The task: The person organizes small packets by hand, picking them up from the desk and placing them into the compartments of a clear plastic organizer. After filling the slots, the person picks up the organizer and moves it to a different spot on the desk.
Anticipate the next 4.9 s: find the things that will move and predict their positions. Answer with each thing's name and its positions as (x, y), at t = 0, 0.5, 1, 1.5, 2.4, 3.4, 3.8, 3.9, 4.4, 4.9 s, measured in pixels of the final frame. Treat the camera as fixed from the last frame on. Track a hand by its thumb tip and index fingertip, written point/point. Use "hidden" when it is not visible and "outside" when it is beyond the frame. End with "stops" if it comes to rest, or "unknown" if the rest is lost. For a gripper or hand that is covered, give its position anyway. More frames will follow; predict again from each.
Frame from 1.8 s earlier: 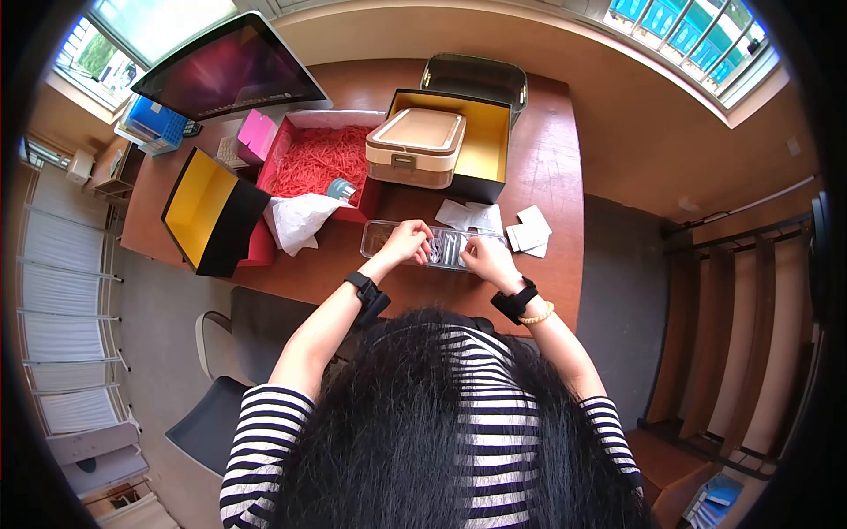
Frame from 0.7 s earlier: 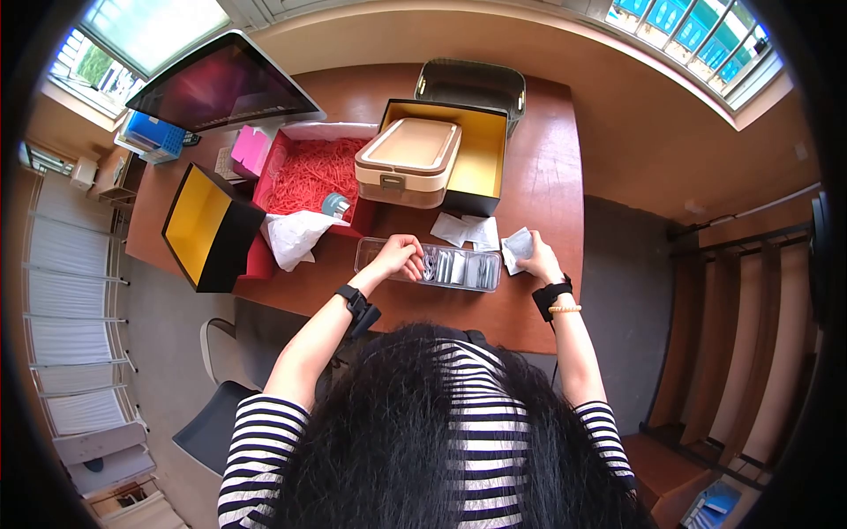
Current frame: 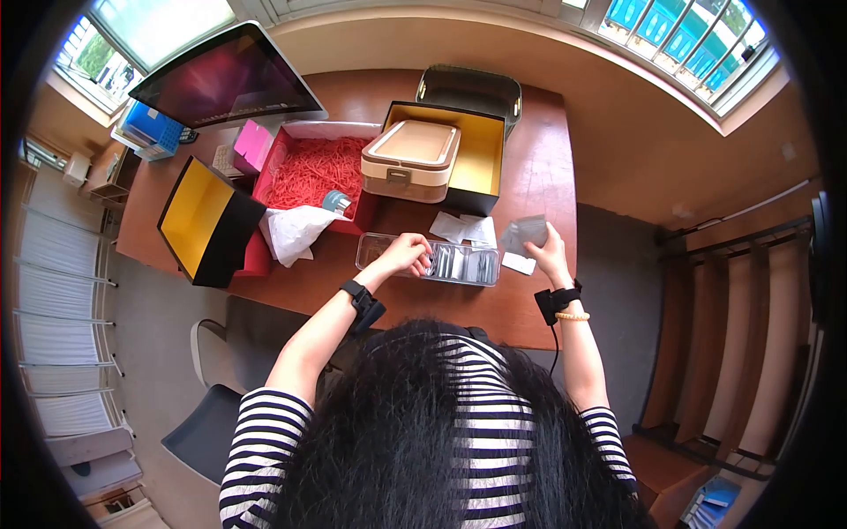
small stack of white packets: (525, 234) (458, 238) (426, 247) (433, 243) (415, 252) (419, 257) hidden hidden hidden hidden
silver-white packet: (482, 231) (482, 231) (482, 231) (482, 231) (482, 231) (482, 231) (482, 231) (482, 231) (476, 236) (465, 241)
left hand: (423, 248)/(429, 253) (452, 251)/(450, 234) (419, 254)/(415, 250) (395, 255)/(388, 240) (415, 268)/(410, 246) (419, 269)/(418, 242) (430, 234)/(429, 226) (437, 231)/(434, 221) (444, 236)/(439, 219) (446, 242)/(444, 229)
right hand: (526, 243)/(537, 226) (469, 242)/(472, 215) (438, 251)/(440, 246) (442, 241)/(448, 244) (414, 266)/(425, 258) (437, 259)/(439, 253) (496, 227)/(498, 224) (496, 233)/(499, 228) (486, 229)/(490, 221) (473, 237)/(474, 237)

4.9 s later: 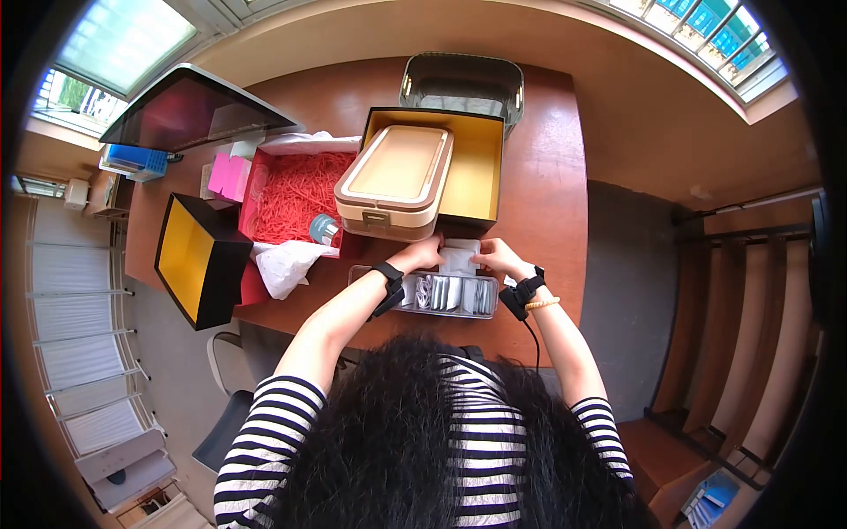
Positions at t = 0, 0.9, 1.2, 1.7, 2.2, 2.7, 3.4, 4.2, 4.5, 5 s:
silver-white packet: (462, 262) (491, 264) (482, 285) (479, 305) (454, 299) hidden hidden hidden hidden hidden
silver-white packet: (459, 255) (486, 262) (474, 283) (427, 286) (397, 289) (418, 301) (477, 297) (471, 300) (470, 301) (468, 308)
silver-white packet: (453, 259) (479, 258) (468, 274) (419, 279) (394, 284) (407, 296) (396, 288) (397, 300) (401, 300) (408, 295)
left hand: (443, 263)/(440, 247) (473, 258)/(469, 256) (463, 272)/(457, 270) (409, 273)/(408, 268) (384, 277)/(381, 273) (398, 287)/(395, 284) (387, 282)/(380, 285) (398, 297)/(388, 297) (399, 294)/(390, 295) (407, 299)/(399, 297)
right hand: (471, 259)/(472, 257) (508, 247)/(496, 245) (496, 270)/(487, 270) (474, 293)/(481, 287) (452, 293)/(461, 294) (447, 296)/(455, 293) (487, 283)/(493, 283) (471, 297)/(478, 292) (472, 300)/(477, 294) (467, 295)/(478, 301)

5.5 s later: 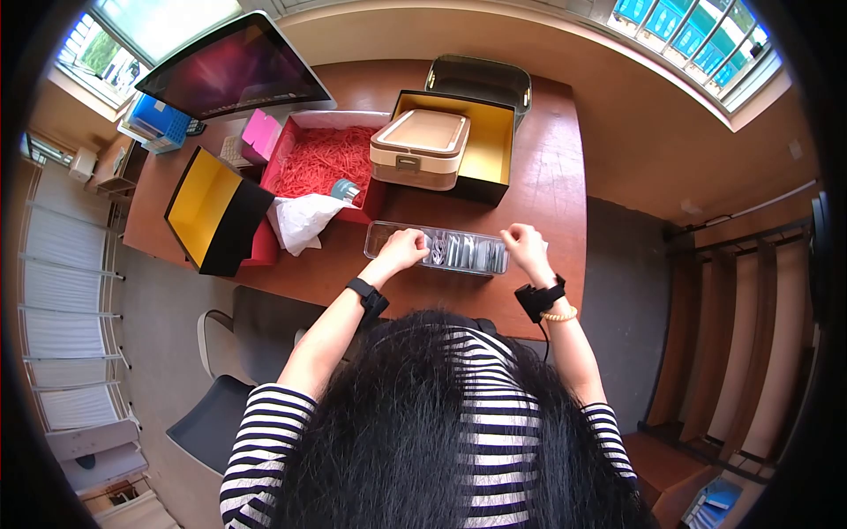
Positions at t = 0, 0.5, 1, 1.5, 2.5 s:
white square packet: (528, 251) (528, 251) (528, 226) (477, 248) (470, 249)
right hand: (503, 233)/(509, 239) (532, 259)/(547, 242) (533, 222)/(540, 218) (475, 248)/(482, 234) (474, 257)/(476, 247)

